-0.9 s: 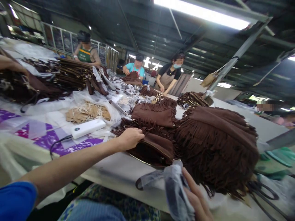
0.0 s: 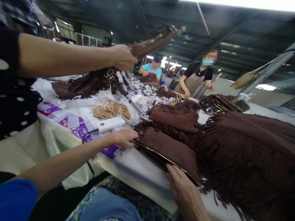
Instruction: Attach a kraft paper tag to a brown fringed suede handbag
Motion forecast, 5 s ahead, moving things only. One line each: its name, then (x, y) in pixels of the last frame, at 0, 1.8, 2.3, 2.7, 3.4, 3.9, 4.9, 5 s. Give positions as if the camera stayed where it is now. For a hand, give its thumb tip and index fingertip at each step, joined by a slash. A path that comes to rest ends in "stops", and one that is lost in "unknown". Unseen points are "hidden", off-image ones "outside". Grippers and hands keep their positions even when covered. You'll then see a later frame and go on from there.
brown fringed suede handbag: (167, 152) (157, 146) (157, 146) (157, 146) (157, 146) (162, 153) (157, 149) (158, 151)
kraft paper tag with string: hidden hidden (125, 111) (135, 96) (205, 138) (221, 202) outside outside
left hand: (132, 143)/(135, 143) (114, 111)/(119, 112) (125, 108)/(125, 108) (136, 94)/(133, 95) (185, 150)/(184, 159) (210, 187)/(206, 191) (207, 179)/(205, 179) (208, 178)/(205, 178)

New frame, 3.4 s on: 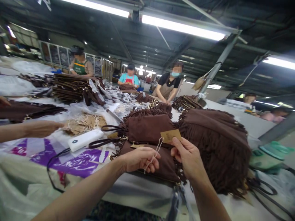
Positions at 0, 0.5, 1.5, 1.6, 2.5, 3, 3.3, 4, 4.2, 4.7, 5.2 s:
brown fringed suede handbag: (150, 163) (146, 159) stops
kraft paper tag with string: (171, 136) (188, 190) (194, 211) (194, 213) (194, 208) (194, 206) (190, 205) (209, 218) hidden hidden hidden
left hand: (156, 151)/(158, 160) (180, 179)/(177, 184) (181, 173)/(179, 173) (181, 171)/(179, 172) (174, 182)/(185, 189) (183, 181)/(185, 181) (180, 180)/(185, 182) (186, 187)/(188, 189) (186, 186)/(188, 189) (177, 181)/(188, 190) (177, 180)/(188, 185)
right hand: (173, 138)/(169, 142) (200, 183)/(200, 167) unknown

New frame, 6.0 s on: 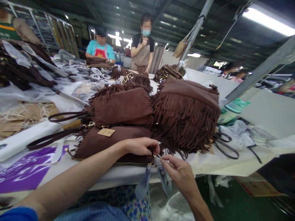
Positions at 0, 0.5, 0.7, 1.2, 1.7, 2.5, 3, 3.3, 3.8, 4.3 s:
left hand: (149, 155)/(157, 157) (151, 155)/(156, 157) (151, 156)/(155, 159) (148, 144)/(154, 145) (149, 155)/(157, 159) (148, 152)/(155, 159) (152, 158)/(154, 159) (152, 155)/(157, 155) (163, 141)/(160, 159) (162, 154)/(159, 155)
right hand: (162, 160)/(160, 163) (159, 159)/(158, 164) (160, 159)/(157, 163) (159, 156)/(156, 159) (164, 160)/(163, 164) (161, 160)/(160, 164) (160, 161)/(159, 164) (163, 157)/(162, 162) (162, 152)/(159, 154) (163, 152)/(160, 153)

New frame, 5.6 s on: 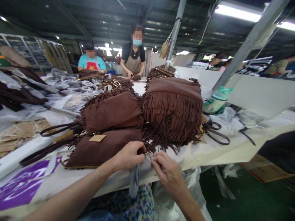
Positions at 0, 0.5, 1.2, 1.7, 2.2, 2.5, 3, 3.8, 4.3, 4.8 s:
left hand: (141, 156)/(146, 155) (141, 156)/(147, 155) (141, 155)/(146, 153) (142, 156)/(146, 152) (142, 157)/(147, 154) (142, 156)/(147, 153) (144, 157)/(148, 155) (143, 151)/(144, 155) (144, 138)/(146, 141) (148, 146)/(147, 150)
right hand: (154, 161)/(153, 168) (151, 158)/(149, 161) (150, 161)/(148, 163) (151, 162)/(151, 163) (149, 160)/(147, 160) (149, 159)/(149, 159) (148, 157)/(147, 154) (148, 158)/(147, 156) (147, 146)/(145, 147) (148, 142)/(149, 146)

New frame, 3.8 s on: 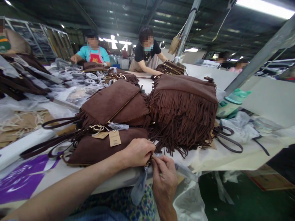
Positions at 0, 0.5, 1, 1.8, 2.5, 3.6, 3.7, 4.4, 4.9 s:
brown fringed suede handbag: (107, 147) (108, 149) (108, 148) (107, 149) (106, 149) (106, 150) (106, 150) (113, 153) (109, 132)
kraft paper tag with string: (180, 178) hidden hidden hidden hidden (158, 152) (161, 150) (154, 153) hidden
left hand: (149, 153)/(150, 157) (151, 140)/(153, 143) (155, 148)/(154, 152) (151, 148)/(152, 150) (152, 146)/(152, 147) (154, 151)/(155, 147) (154, 151)/(154, 147) (125, 142)/(131, 135) (79, 123)/(78, 125)
right hand: (155, 161)/(153, 158) (154, 148)/(152, 149) (155, 144)/(155, 147) (156, 147)/(159, 154) (159, 153)/(160, 158) (163, 142)/(162, 143) (167, 142)/(166, 144) (139, 164)/(128, 157) (134, 117)/(137, 119)

